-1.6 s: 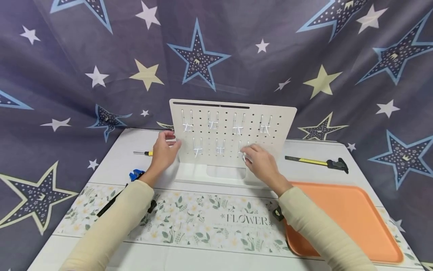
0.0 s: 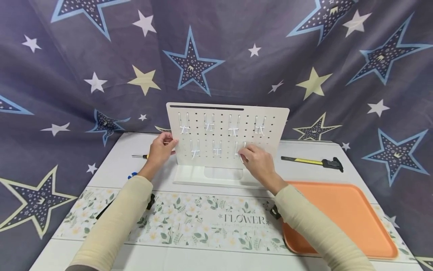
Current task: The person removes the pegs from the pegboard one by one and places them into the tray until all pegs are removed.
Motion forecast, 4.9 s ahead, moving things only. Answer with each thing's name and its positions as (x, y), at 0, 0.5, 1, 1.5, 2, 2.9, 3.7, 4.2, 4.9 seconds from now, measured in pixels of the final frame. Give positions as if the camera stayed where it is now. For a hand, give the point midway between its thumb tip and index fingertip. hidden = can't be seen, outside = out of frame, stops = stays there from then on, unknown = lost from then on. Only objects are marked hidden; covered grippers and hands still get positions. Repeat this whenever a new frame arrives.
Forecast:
white wire peg hook: (239, 151) (254, 156) (275, 178) (285, 189) (288, 195) stops
right hand: (236, 153) (250, 162) (272, 177) (282, 188) (283, 194) (286, 184) (255, 163) (229, 153) (213, 151)

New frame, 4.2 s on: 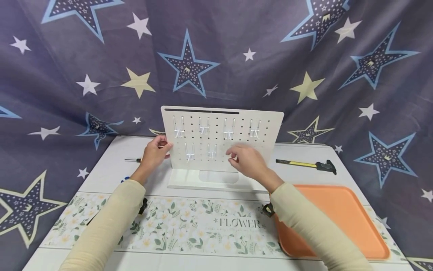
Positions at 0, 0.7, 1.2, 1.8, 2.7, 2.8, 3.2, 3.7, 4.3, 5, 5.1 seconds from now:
white wire peg hook: (212, 152) (212, 153) (211, 153) (214, 153) (248, 159) (255, 160) (278, 162) (296, 181) (296, 196) stops
right hand: (224, 156) (209, 154) (208, 153) (211, 155) (245, 161) (251, 162) (275, 162) (291, 179) (291, 193) stops

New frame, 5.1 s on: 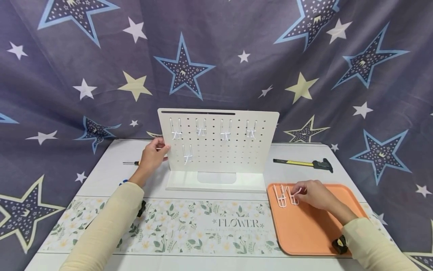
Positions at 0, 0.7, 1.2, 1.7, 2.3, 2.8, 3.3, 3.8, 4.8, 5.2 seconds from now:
white wire peg hook: (188, 154) (188, 154) (188, 154) (188, 154) (188, 154) (188, 154) (187, 155) (186, 154) (189, 155) (200, 158)
right hand: (289, 194) (292, 175) (269, 169) (235, 165) (206, 163) (190, 157) (184, 156) (184, 156) (186, 158) (197, 162)

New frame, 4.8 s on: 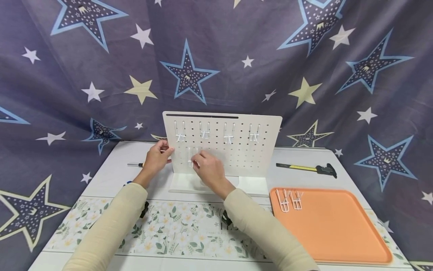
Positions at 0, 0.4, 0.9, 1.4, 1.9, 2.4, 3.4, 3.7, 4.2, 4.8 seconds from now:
white wire peg hook: (192, 157) (203, 161) (228, 167) (249, 168) (271, 169) (300, 175) (309, 201) stops
right hand: (189, 161) (200, 165) (225, 172) (246, 172) (268, 172) (297, 175) (305, 202) (304, 202) (308, 190) (286, 160)

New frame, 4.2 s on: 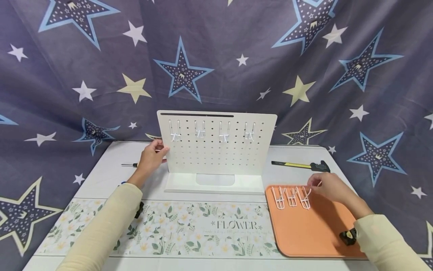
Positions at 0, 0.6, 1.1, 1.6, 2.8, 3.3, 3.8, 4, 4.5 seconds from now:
white wire peg hook: (249, 132) (249, 132) (249, 132) (249, 132) (249, 132) (248, 132) (249, 132) (249, 133) (262, 135)
right hand: (303, 187) (282, 158) (255, 138) (246, 134) (247, 134) (247, 133) (248, 134) (248, 134) (261, 136)

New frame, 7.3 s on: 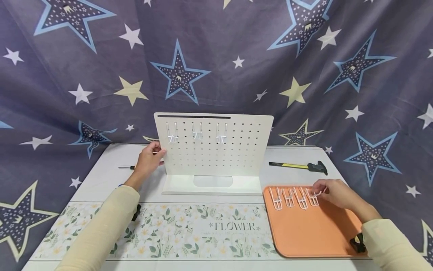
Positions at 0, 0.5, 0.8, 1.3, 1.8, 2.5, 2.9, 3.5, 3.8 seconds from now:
right hand: (310, 192) (304, 169) (288, 161) (258, 146) (236, 141) (219, 138) stops

